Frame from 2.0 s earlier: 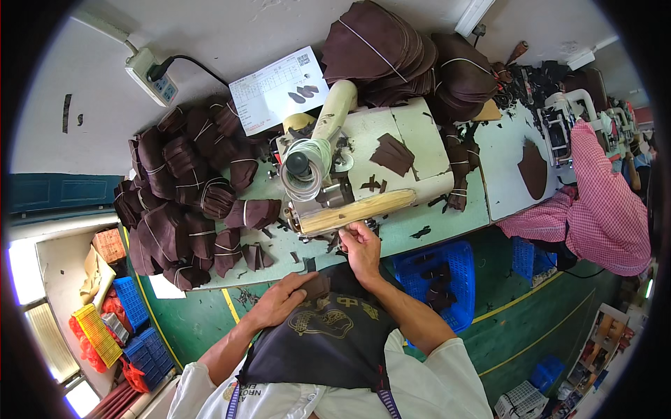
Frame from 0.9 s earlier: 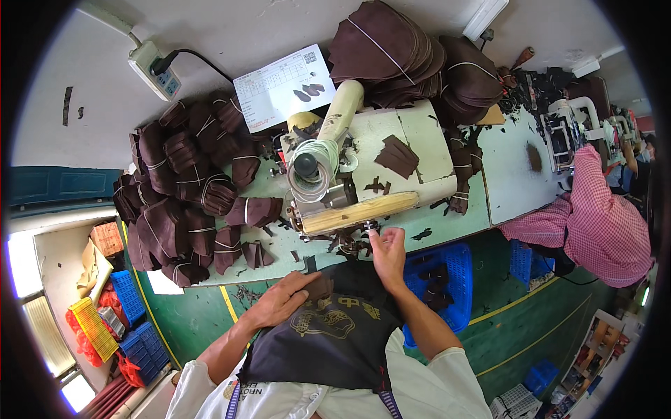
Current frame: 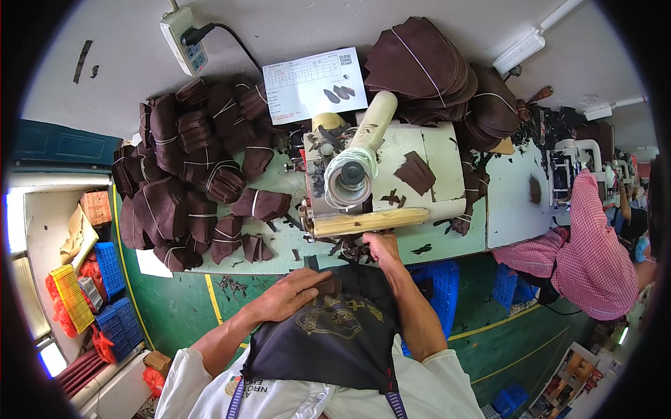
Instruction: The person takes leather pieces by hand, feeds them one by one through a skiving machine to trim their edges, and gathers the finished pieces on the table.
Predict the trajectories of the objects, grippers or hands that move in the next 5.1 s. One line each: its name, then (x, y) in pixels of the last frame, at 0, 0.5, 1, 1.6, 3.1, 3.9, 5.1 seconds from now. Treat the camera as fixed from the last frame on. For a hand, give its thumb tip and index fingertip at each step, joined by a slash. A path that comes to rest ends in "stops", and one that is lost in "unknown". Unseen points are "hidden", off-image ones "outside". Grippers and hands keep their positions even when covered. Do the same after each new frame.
stack of small brown leather pieces: (328, 286) (329, 283) (329, 273) (342, 287) hidden (349, 263) (345, 261)
right hand: (365, 237)/(369, 241) (364, 238)/(369, 240) (341, 271)/(339, 250) (351, 297)/(347, 280) unknown

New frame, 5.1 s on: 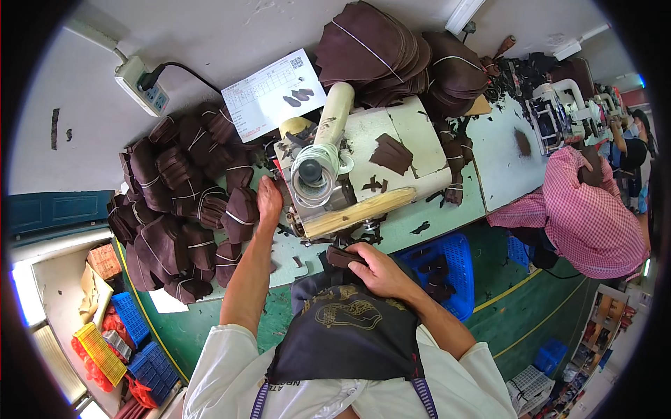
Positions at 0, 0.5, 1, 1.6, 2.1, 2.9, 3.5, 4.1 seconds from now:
stack of small brown leather pieces: (342, 258) hidden hidden (339, 257) (336, 257) (330, 255) (333, 256) (328, 268)
left hand: (266, 176)/(271, 178) (260, 175)/(275, 183) (258, 171)/(274, 188) (258, 171)/(272, 184) (259, 174)/(273, 188) (256, 183)/(259, 176) (260, 192)/(262, 187) (314, 283)/(319, 262)

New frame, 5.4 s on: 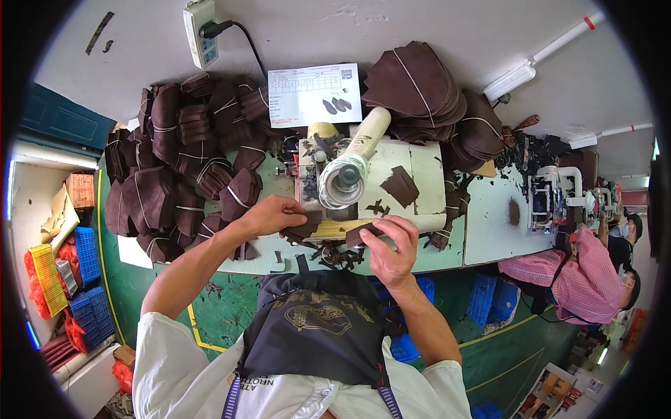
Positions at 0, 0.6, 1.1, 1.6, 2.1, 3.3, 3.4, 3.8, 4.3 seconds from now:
stack of small brown leather pieces: (302, 227) (307, 243) (324, 275) (311, 238) (301, 224) stops
left hand: (302, 221)/(301, 219) (309, 233)/(307, 229) (333, 264)/(332, 257) (310, 232)/(314, 228) (306, 213)/(303, 212) (309, 218)/(307, 215) stops
right hand: (372, 237)/(363, 232) (367, 242)/(360, 234) (343, 262)/(346, 252) (361, 235)/(362, 225) (350, 227)/(349, 220) (353, 223)/(352, 212) (355, 227)/(353, 215) stops

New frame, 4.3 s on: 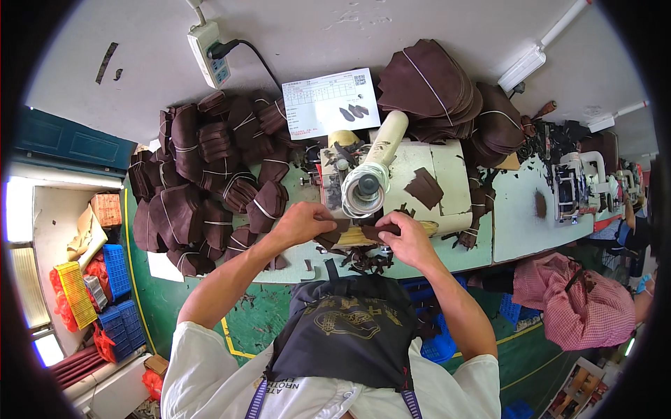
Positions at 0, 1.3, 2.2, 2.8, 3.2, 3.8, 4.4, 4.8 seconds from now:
stack of small brown leather pieces: (331, 234) (335, 230) (373, 231) (339, 243) (344, 298) (341, 253) (328, 245) (328, 247)
left hand: (334, 226)/(331, 220) (335, 224)/(335, 218) (340, 218)/(339, 207) (333, 250)/(342, 238) (333, 302)/(342, 287) (330, 255)/(343, 243) (330, 236)/(328, 240) (328, 237)/(328, 241)
right hand: (382, 234)/(380, 224) (381, 237)/(382, 227) (377, 235)/(378, 223) (345, 263)/(351, 239) (368, 199)/(369, 186) (393, 263)/(394, 259) (362, 229)/(368, 226) (403, 214)/(407, 215)

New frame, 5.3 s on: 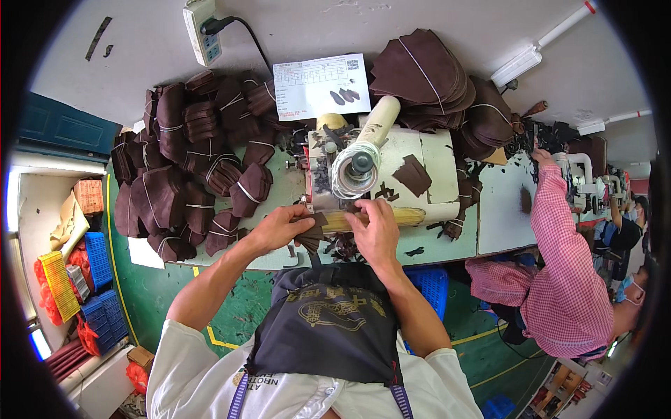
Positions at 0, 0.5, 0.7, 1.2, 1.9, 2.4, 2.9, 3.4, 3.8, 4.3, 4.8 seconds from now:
stack of small brown leather pieces: (311, 230) (310, 231) (311, 231) (314, 229) (318, 225) (327, 221) (326, 221) stops
right hand: (350, 217)/(360, 206) (394, 214)/(396, 211) (378, 225)/(380, 221) (347, 213)/(352, 211) (374, 213)/(377, 210) (364, 210)/(366, 201) (362, 213)/(360, 206) (364, 213)/(362, 203) (362, 215)/(360, 206) (370, 217)/(370, 203) (367, 217)/(366, 203)

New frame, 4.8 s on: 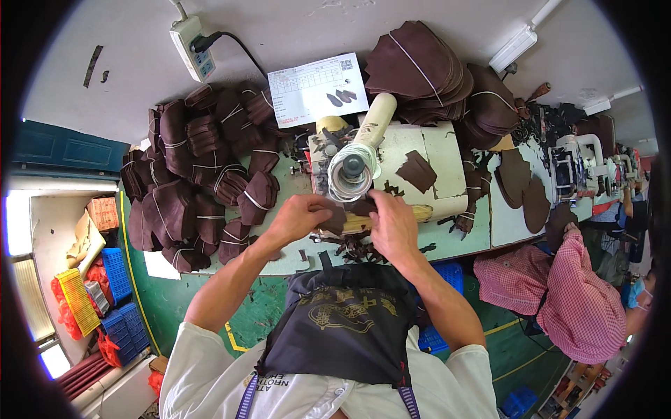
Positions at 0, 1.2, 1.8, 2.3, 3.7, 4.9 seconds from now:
stack of small brown leather pieces: (332, 219) (341, 219) (368, 211) (372, 216) (420, 172) hidden
left hand: (331, 212)/(329, 209) (336, 212)/(332, 209) (329, 211)/(327, 205) (332, 209)/(330, 196) (255, 278)/(250, 271) (273, 256)/(268, 250)
right hand: (374, 217)/(373, 203) (371, 218)/(366, 202) (381, 219)/(376, 201) (379, 222)/(374, 204) (308, 272)/(306, 265) (278, 251)/(283, 249)

